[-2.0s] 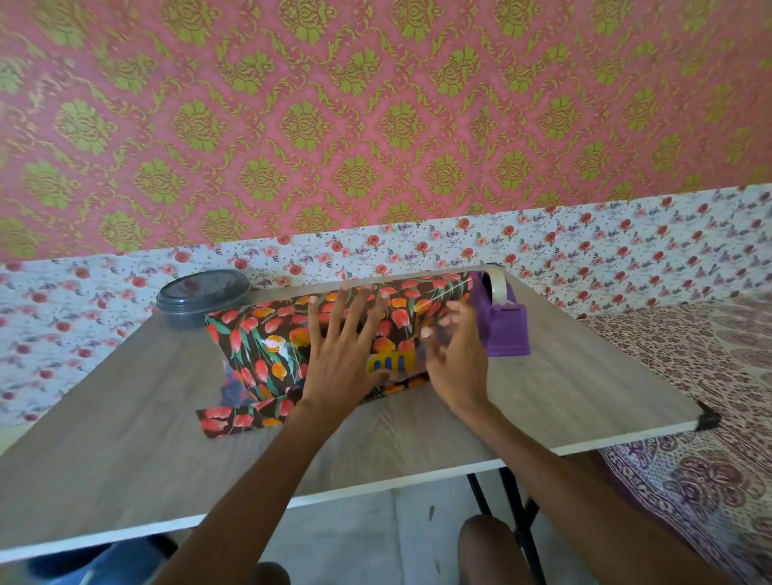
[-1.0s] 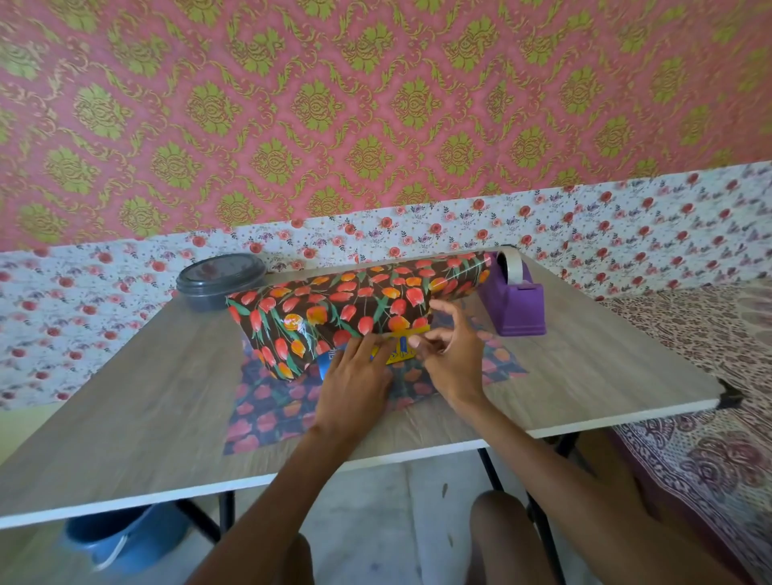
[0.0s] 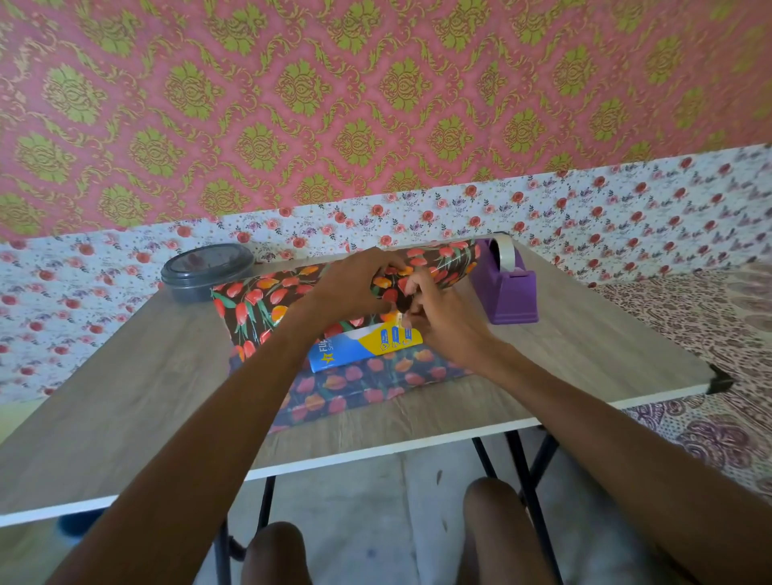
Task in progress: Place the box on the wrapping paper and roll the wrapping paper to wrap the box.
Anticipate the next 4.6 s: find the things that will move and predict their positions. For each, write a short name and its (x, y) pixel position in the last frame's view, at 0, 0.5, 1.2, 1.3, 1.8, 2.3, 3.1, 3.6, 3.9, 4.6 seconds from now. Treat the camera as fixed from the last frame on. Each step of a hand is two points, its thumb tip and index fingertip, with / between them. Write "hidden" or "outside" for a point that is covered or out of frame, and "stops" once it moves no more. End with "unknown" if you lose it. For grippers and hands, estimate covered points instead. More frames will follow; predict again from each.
left hand: (394, 307)/(403, 265) (396, 309)/(402, 266) (424, 296)/(415, 263) (424, 296)/(414, 261) (425, 295)/(413, 262) (424, 294)/(414, 260) (422, 287)/(406, 242) (433, 271)/(430, 235) (492, 280)/(497, 276) (508, 287)/(502, 284)
right hand: (408, 313)/(412, 291) (413, 322)/(436, 315) (413, 317)/(436, 313) (412, 316)/(436, 312) (410, 314)/(430, 310) (409, 312)/(430, 311) (398, 312)/(422, 326) (487, 288)/(475, 285) (524, 267)/(528, 279) (521, 273)/(527, 271)

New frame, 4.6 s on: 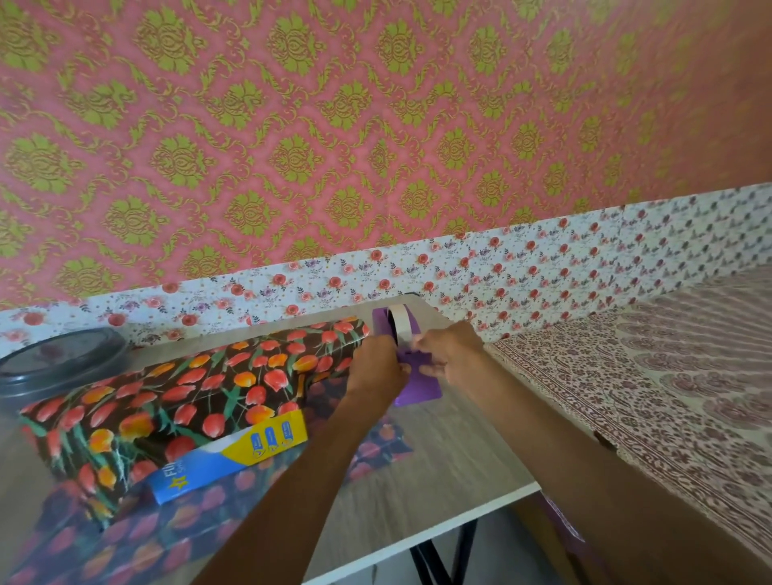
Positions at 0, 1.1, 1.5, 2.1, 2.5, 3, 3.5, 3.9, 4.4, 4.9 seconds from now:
blue and yellow box: (229, 456) (229, 456) (229, 458) (230, 456) (229, 457) (232, 456) (230, 457) (233, 454) (214, 466) (233, 451)
left hand: (400, 363)/(394, 360) (395, 383)/(405, 368) (207, 424)/(184, 373) (144, 457)/(145, 384) (127, 465)/(139, 385) (131, 461)/(143, 383) (148, 451)/(145, 385) (157, 471)/(147, 390) (178, 463)/(161, 373) (188, 452)/(179, 369)
right hand: (409, 348)/(417, 345) (417, 349)/(435, 309) (253, 415)/(264, 396) (165, 471)/(160, 472) (131, 469)/(146, 471) (141, 454)/(160, 463) (146, 468)/(189, 446) (162, 464)/(199, 432) (230, 440)/(201, 400) (259, 434)/(237, 373)

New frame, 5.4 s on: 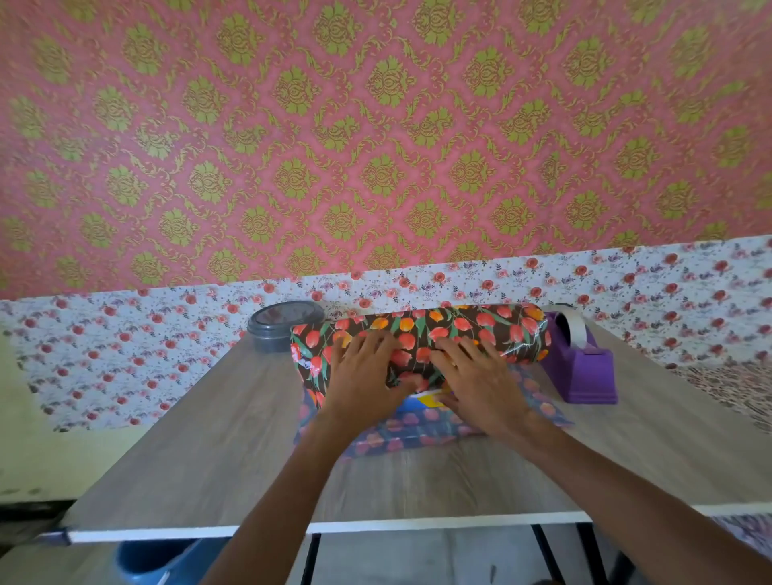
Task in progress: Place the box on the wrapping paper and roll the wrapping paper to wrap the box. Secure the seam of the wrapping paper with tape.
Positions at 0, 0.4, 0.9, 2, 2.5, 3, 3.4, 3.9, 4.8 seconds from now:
tulip-patterned wrapping paper: (417, 356) (419, 360) (412, 371) (424, 417) (434, 416) (429, 384) (428, 396) (426, 403) (421, 387)
left hand: (415, 376)/(397, 341) (396, 373)/(403, 300) (408, 363)/(408, 339) (421, 398)/(419, 348) (413, 391)/(408, 337) (415, 388)/(417, 330) (411, 408)/(413, 346) (391, 335)/(375, 353) (437, 356)/(424, 365)
right hand: (440, 402)/(440, 356) (454, 403)/(439, 388) (430, 370)/(427, 328) (453, 414)/(448, 345) (459, 414)/(450, 361) (440, 399)/(455, 348) (452, 365)/(456, 362) (448, 354)/(449, 352) (446, 382)/(446, 343)

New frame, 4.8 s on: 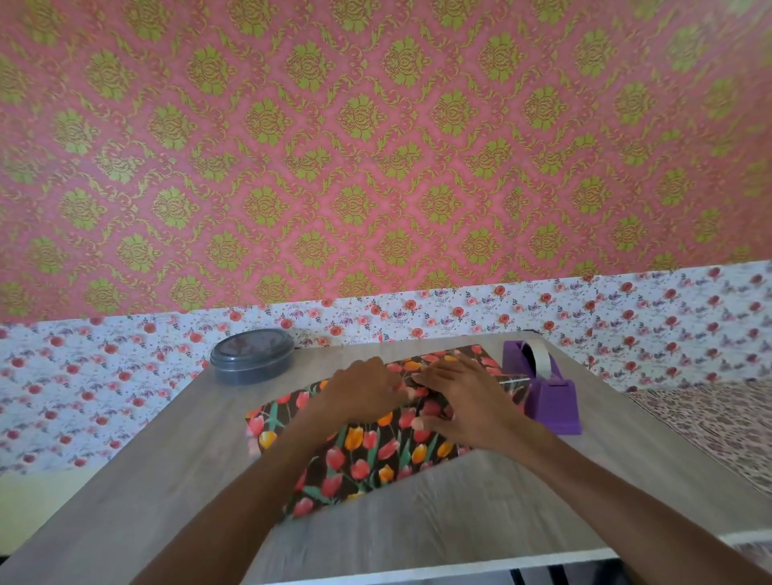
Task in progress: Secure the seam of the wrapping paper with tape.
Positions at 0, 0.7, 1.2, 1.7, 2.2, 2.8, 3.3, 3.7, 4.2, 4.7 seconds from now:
left hand: (405, 392)/(392, 402) (414, 412)/(410, 372) (415, 405)/(418, 371) (429, 414)/(431, 376) (432, 414)/(433, 379) (434, 404)/(437, 374) (431, 410)/(440, 370) (437, 409)/(429, 355) (416, 353)/(418, 350) (417, 354)/(414, 363)
right hand: (413, 419)/(415, 377) (461, 373)/(455, 363) (535, 379)/(558, 401) (555, 391)/(559, 388) (556, 373)/(556, 372) (555, 392)/(560, 394) (575, 396)/(575, 410) (504, 359)/(501, 348) (427, 359)/(421, 357) (443, 354)/(424, 351)

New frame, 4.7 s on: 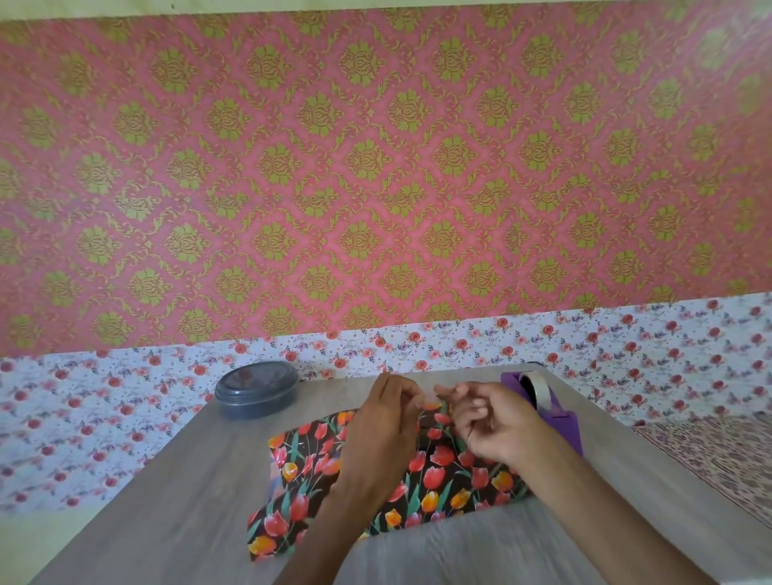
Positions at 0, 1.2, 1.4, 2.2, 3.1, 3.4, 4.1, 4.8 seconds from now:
left hand: (426, 391)/(423, 399) (400, 417)/(406, 415) (400, 416)/(403, 414) (397, 394)/(398, 404) (413, 413)/(402, 423) (420, 430)/(406, 433) (416, 446)/(389, 409) (419, 444)/(409, 409)
right hand: (451, 390)/(433, 387) (429, 411)/(429, 396) (429, 419)/(436, 398) (431, 412)/(448, 395) (437, 407)/(455, 387) (439, 398)/(440, 390) (408, 417)/(417, 416) (432, 426)/(439, 433)

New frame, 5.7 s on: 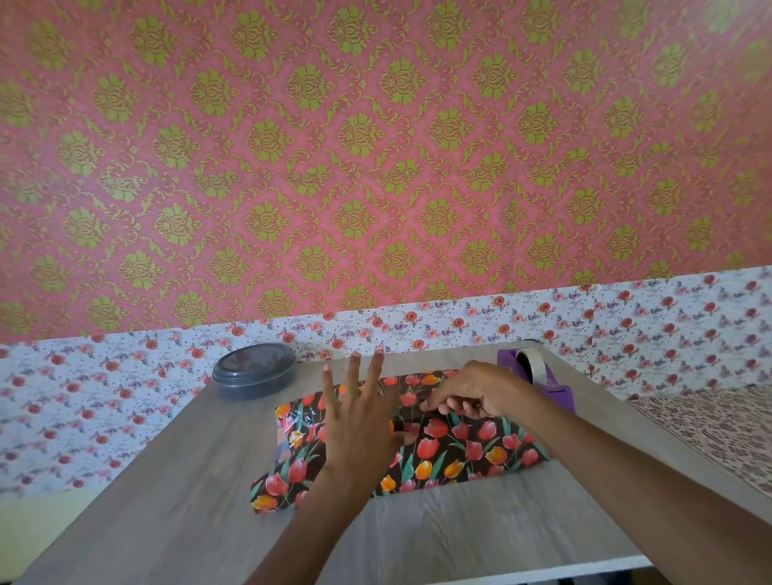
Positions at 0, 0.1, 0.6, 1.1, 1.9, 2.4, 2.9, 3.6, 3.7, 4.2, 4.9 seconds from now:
left hand: (413, 428)/(403, 375) (413, 430)/(411, 382) (440, 396)/(437, 374) (539, 390)/(523, 385) (554, 405)/(531, 387) (554, 398)/(537, 391) (403, 380)/(421, 383) (421, 391)/(423, 391) (422, 392)/(423, 392) (414, 388)/(421, 388) (415, 390)/(430, 386)
right hand: (424, 409)/(439, 409) (423, 410)/(438, 411) (469, 378)/(468, 383) (558, 377)/(566, 383) (559, 393)/(567, 396) (574, 400)/(578, 411) (479, 390)/(474, 358) (448, 387)/(446, 357) (448, 388)/(436, 355) (443, 387)/(421, 354) (445, 394)/(453, 394)

